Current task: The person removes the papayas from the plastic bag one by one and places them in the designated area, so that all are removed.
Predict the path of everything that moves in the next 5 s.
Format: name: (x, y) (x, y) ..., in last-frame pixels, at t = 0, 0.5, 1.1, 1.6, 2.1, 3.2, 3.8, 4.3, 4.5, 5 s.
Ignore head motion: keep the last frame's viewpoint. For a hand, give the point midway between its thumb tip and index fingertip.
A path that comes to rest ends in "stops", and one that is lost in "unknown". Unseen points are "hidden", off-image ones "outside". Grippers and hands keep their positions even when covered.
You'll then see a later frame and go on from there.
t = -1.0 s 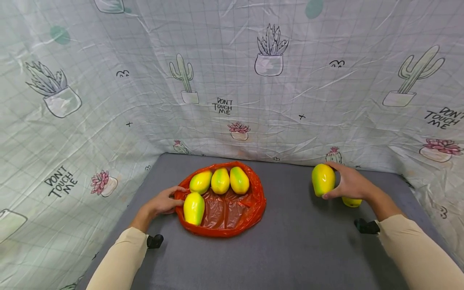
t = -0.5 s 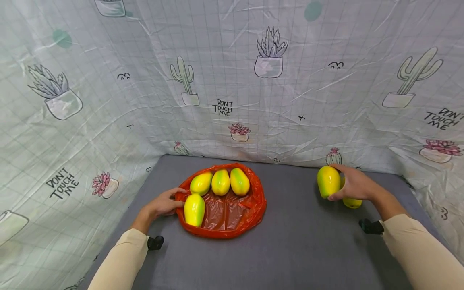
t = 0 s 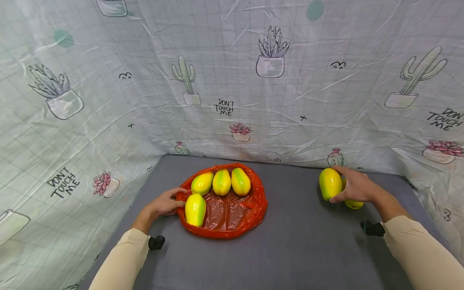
right hand: (330, 184) (330, 184) (327, 185) (325, 187) (325, 187) (287, 185) (267, 191) (252, 196) (244, 200) (224, 205)

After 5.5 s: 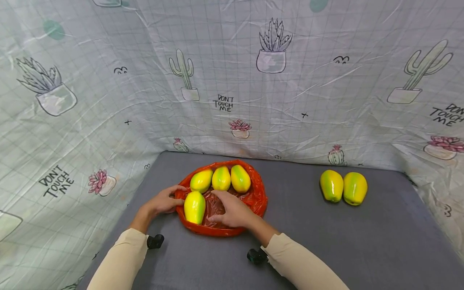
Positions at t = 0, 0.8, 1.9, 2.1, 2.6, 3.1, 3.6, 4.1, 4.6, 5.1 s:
yellow-green papaya: (194, 207) (193, 208) (197, 206) (199, 204) (211, 197) (222, 193) (237, 186) (249, 183) (261, 180) (270, 177)
right hand: (208, 205) (191, 208) (194, 206) (196, 204) (210, 196) (222, 192) (236, 187) (248, 183) (261, 180) (269, 177)

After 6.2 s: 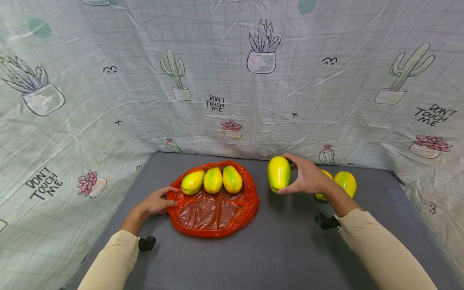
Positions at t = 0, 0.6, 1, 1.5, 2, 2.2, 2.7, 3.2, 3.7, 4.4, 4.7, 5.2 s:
yellow-green papaya: (279, 174) (288, 173) (294, 174) (295, 175) (296, 176) (297, 177) (296, 179) (296, 181) stops
right hand: (278, 173) (287, 172) (293, 172) (295, 174) (295, 175) (295, 176) (295, 178) (296, 180) (296, 181) (295, 182) (294, 181) (286, 177)

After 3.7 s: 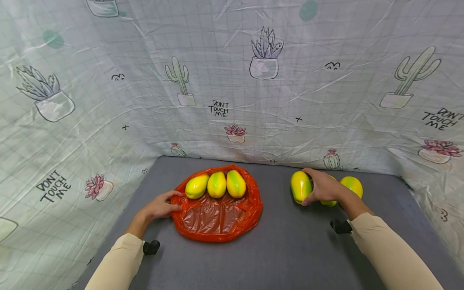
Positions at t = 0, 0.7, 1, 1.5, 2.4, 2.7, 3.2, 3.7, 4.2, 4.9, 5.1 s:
right hand: (300, 186) (299, 187) (299, 186) (290, 182) (268, 183) (261, 183) (249, 183) (237, 183) (231, 181) (230, 186) (229, 185)

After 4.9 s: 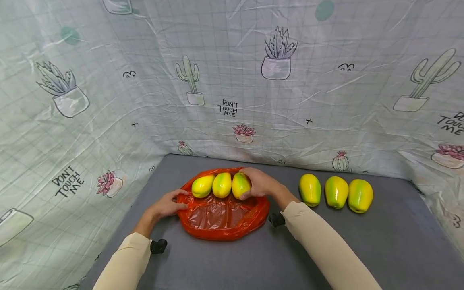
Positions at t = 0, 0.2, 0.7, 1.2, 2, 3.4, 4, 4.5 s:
yellow-green papaya: (241, 186) (241, 186) (240, 189) (245, 185) (260, 183) (292, 192) (304, 195) (315, 198)
right hand: (237, 186) (237, 185) (236, 187) (240, 183) (254, 181) (287, 190) (298, 193) (309, 195)

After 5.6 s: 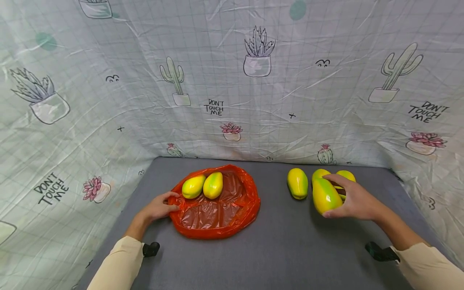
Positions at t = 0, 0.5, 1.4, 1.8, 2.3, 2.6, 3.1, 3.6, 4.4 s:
yellow-green papaya: (327, 197) (339, 202) (353, 214) (352, 216) stops
right hand: (323, 195) (334, 200) (348, 211) (348, 213) (347, 216) (346, 216) (349, 216) (351, 212) (329, 197)

